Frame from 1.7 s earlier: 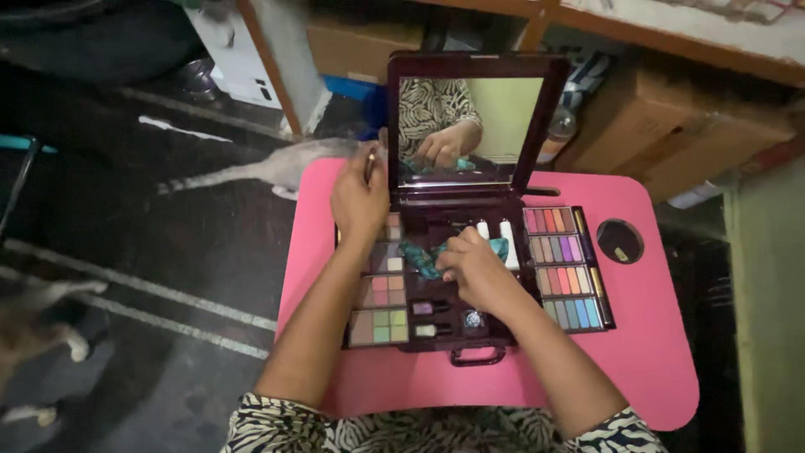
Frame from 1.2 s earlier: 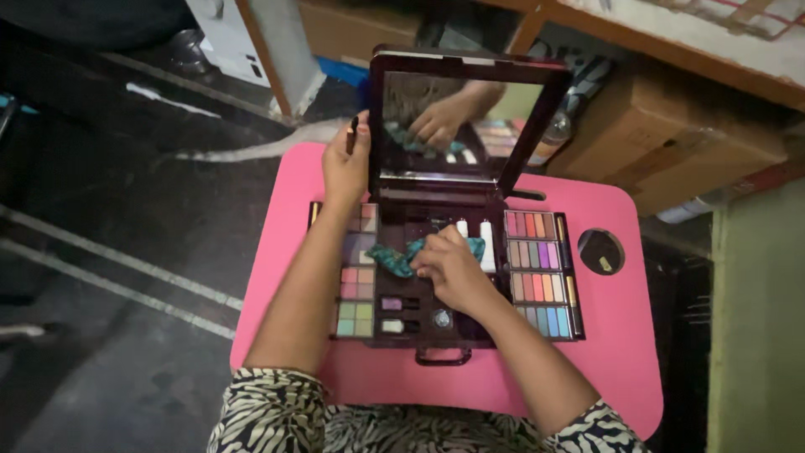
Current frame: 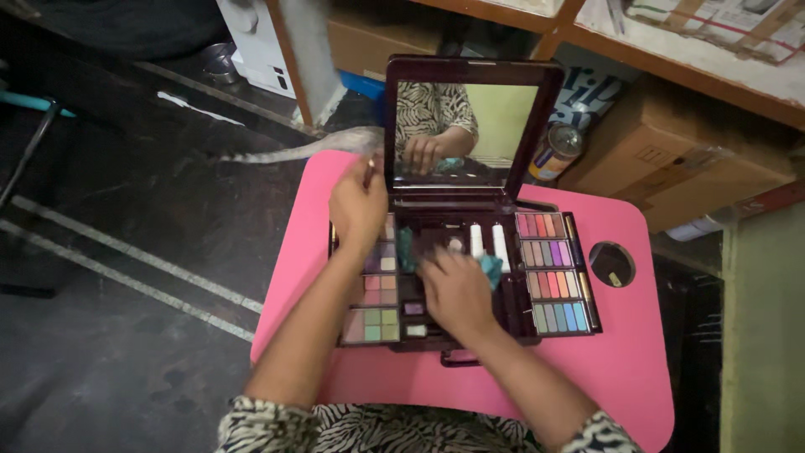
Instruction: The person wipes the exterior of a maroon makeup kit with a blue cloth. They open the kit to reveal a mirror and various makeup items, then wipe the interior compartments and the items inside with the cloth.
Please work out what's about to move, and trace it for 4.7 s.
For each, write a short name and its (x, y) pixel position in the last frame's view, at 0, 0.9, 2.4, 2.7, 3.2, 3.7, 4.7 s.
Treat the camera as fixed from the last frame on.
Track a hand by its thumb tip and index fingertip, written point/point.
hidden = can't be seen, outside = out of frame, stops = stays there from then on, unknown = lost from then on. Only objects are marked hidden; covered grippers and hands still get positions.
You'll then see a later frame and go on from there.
teal blue cloth: (410, 252) (433, 193) (469, 265) (474, 262) (554, 252) (557, 270) (555, 284)
black makeup brush with gold band: (369, 174) hidden (402, 249) (398, 243) hidden hidden hidden
maroon makeup pencil with gold cap: hidden (375, 196) (415, 250) hidden hidden hidden hidden
left hand: (378, 167)/(374, 155) (374, 199)/(367, 187) (428, 256)/(430, 227) (417, 246)/(423, 219) (478, 293)/(466, 280) (479, 310)/(479, 290) (475, 317)/(472, 317)
right hand: (425, 276)/(422, 267) (441, 234)/(439, 227) (456, 236)/(454, 229) (465, 234)/(462, 222) (594, 207)/(591, 207) (589, 222)/(590, 218) (580, 234)/(577, 231)

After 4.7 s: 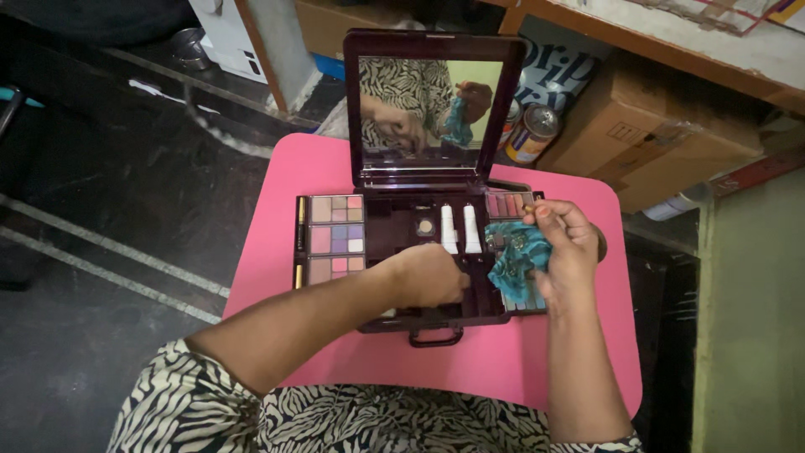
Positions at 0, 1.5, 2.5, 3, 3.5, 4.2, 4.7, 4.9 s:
teal blue cloth: (517, 259) (485, 253) (481, 256) (474, 216) (426, 241) (450, 232) (486, 235) (492, 246)
black makeup brush with gold band: hidden (365, 216) (304, 211) (309, 205) (380, 227) (374, 238) (376, 230) (376, 230)
maroon makeup pencil with gold cap: hidden (416, 211) (428, 214) (408, 219) hidden hidden (398, 229) (398, 229)
left hand: (442, 295)/(440, 296) (409, 209)/(393, 189) (337, 208)/(324, 181) (314, 214)/(333, 202) (390, 217)/(381, 198) (327, 222)/(326, 208) (382, 298)/(408, 290) (387, 305)/(415, 290)
right hand: (540, 209)/(538, 206) (455, 232)/(457, 221) (438, 205)/(437, 201) (401, 216)/(400, 209) (389, 199)/(385, 188) (369, 219)/(381, 196) (486, 185)/(483, 167) (486, 198)/(482, 188)

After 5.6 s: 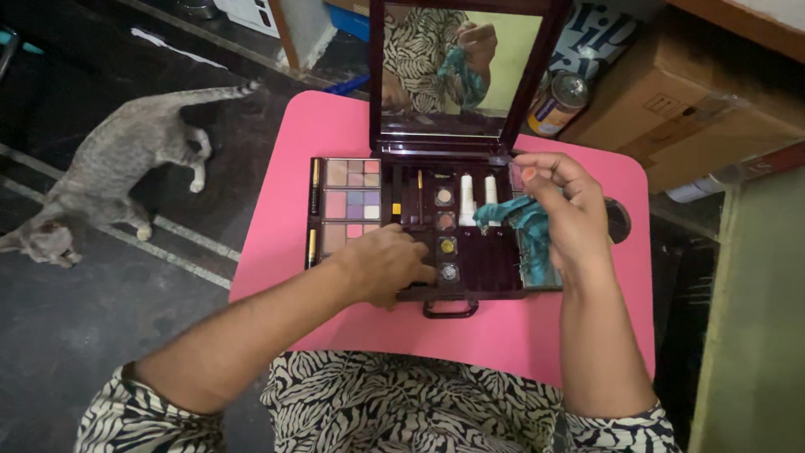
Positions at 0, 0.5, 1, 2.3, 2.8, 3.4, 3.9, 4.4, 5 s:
teal blue cloth: (526, 229) (457, 235) (413, 247) (409, 261) (420, 269) (407, 285) (505, 239) (459, 266) (451, 245)
white nail polish bottle: (378, 270) (354, 260) hidden hidden hidden hidden (382, 318) (423, 260) (420, 237)
left hand: (391, 309)/(433, 281) (339, 253)/(353, 254) (402, 313)/(398, 292) (397, 301)/(396, 303) (392, 301)/(392, 304) (381, 299)/(381, 284) (399, 292)/(382, 279) (423, 242)/(411, 234) (368, 209)/(372, 194)
right hand: (526, 174)/(521, 159) (460, 222)/(464, 198) (432, 251)/(419, 239) (428, 273)/(416, 256) (436, 276)/(429, 255) (422, 311)/(422, 282) (499, 252)/(507, 236) (425, 276)/(421, 228) (424, 245)/(419, 226)

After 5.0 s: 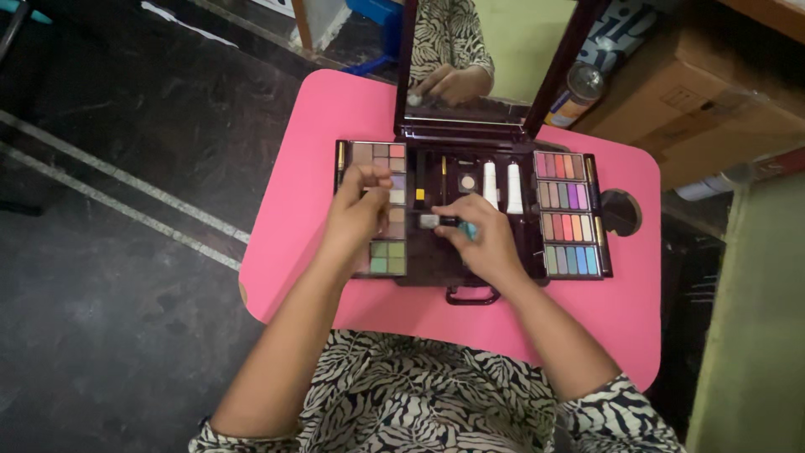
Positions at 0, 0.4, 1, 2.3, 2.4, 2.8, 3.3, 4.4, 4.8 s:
teal blue cloth: (468, 230) (465, 238) (476, 231) (532, 246) (530, 245) (530, 247) (530, 246) (524, 226) (522, 227)
purple nail polish bottle: hidden (385, 232) (448, 232) hidden hidden hidden hidden (416, 245) (416, 245)
left hand: (386, 192)/(389, 176) (392, 219)/(392, 187) (446, 208)/(440, 175) (473, 254)/(474, 212) (472, 253)/(472, 214) (474, 250)/(471, 218) (484, 233)/(479, 217) (465, 268)/(464, 260) (464, 275)/(460, 267)
right hand: (440, 230)/(437, 210) (443, 231)/(435, 222) (456, 239)/(448, 202) (529, 249)/(523, 220) (525, 249)/(519, 219) (523, 246)/(519, 218) (522, 245)/(517, 218) (540, 238)/(548, 199) (536, 239)/(542, 202)

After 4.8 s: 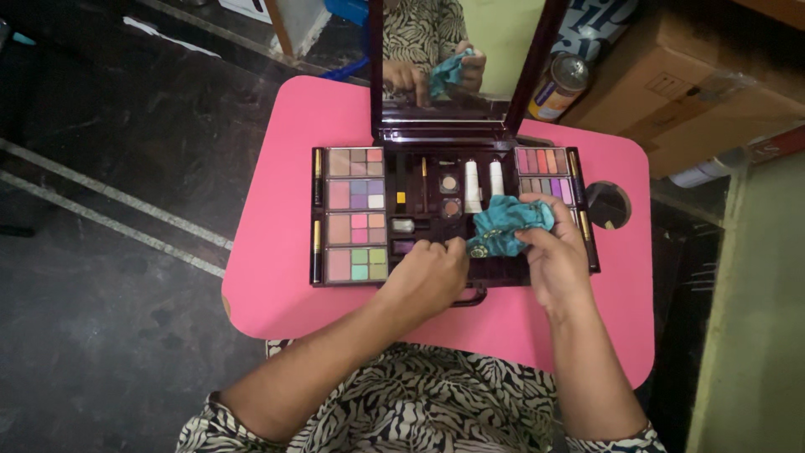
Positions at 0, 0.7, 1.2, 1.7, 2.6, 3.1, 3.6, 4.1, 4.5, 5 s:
teal blue cloth: (507, 224) (509, 205) (456, 228) (479, 204) (462, 244) (457, 249) (474, 275) (526, 252) (533, 257) (533, 258)
gold glitter pot: hidden (407, 218) hidden hidden hidden hidden hidden hidden hidden (443, 232)
left hand: (451, 275)/(447, 267) (399, 217)/(414, 205) (410, 236)/(415, 213) (413, 242)/(407, 218) (417, 244)/(409, 219) (415, 240)/(407, 219) (416, 242)/(407, 221) (465, 280)/(466, 236) (467, 275)/(452, 258) (456, 261)/(452, 253)
right hand: (521, 236)/(526, 198) (513, 224)/(513, 196) (454, 252)/(445, 225) (480, 215)/(476, 193) (466, 272)/(462, 249) (453, 287)/(455, 261) (478, 268)/(465, 265) (534, 237)/(536, 224) (541, 238)/(540, 228) (540, 239)/(538, 231)

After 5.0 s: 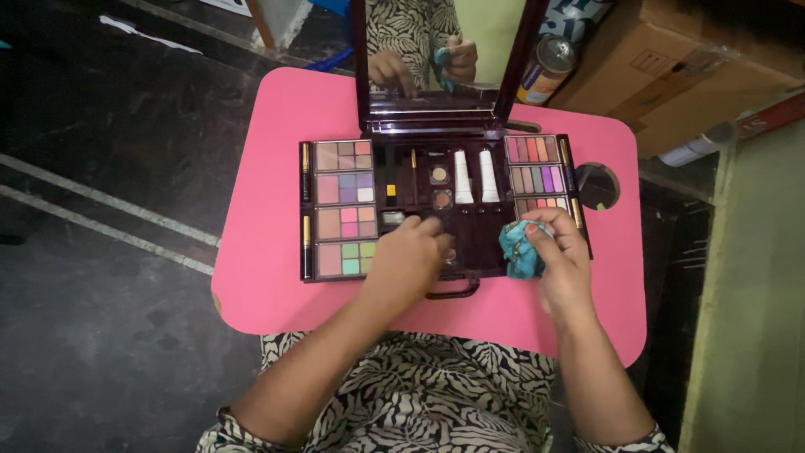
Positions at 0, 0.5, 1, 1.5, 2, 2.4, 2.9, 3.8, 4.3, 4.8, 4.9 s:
teal blue cloth: (523, 247) (524, 248) (525, 249) (524, 250) (524, 250) (524, 250) (524, 251) (525, 249) (515, 246) (523, 235) (524, 228)
left hand: (447, 253)/(443, 245) (443, 238)/(457, 207) (445, 245)/(456, 204) (444, 236)/(445, 227) (444, 232)/(448, 217) (440, 238)/(446, 225) (438, 238)/(449, 212) (434, 202)/(437, 182) (445, 206)/(435, 191) (442, 168)/(433, 154) (446, 180)/(436, 163)
right hand: (530, 228)/(527, 219) (531, 229)/(529, 220) (532, 229)/(529, 221) (532, 230)/(529, 221) (532, 230)/(530, 222) (532, 230)/(530, 223) (533, 231)/(529, 222) (540, 224)/(535, 214) (530, 220)/(525, 212) (548, 210)/(551, 209) (555, 206)/(557, 211)

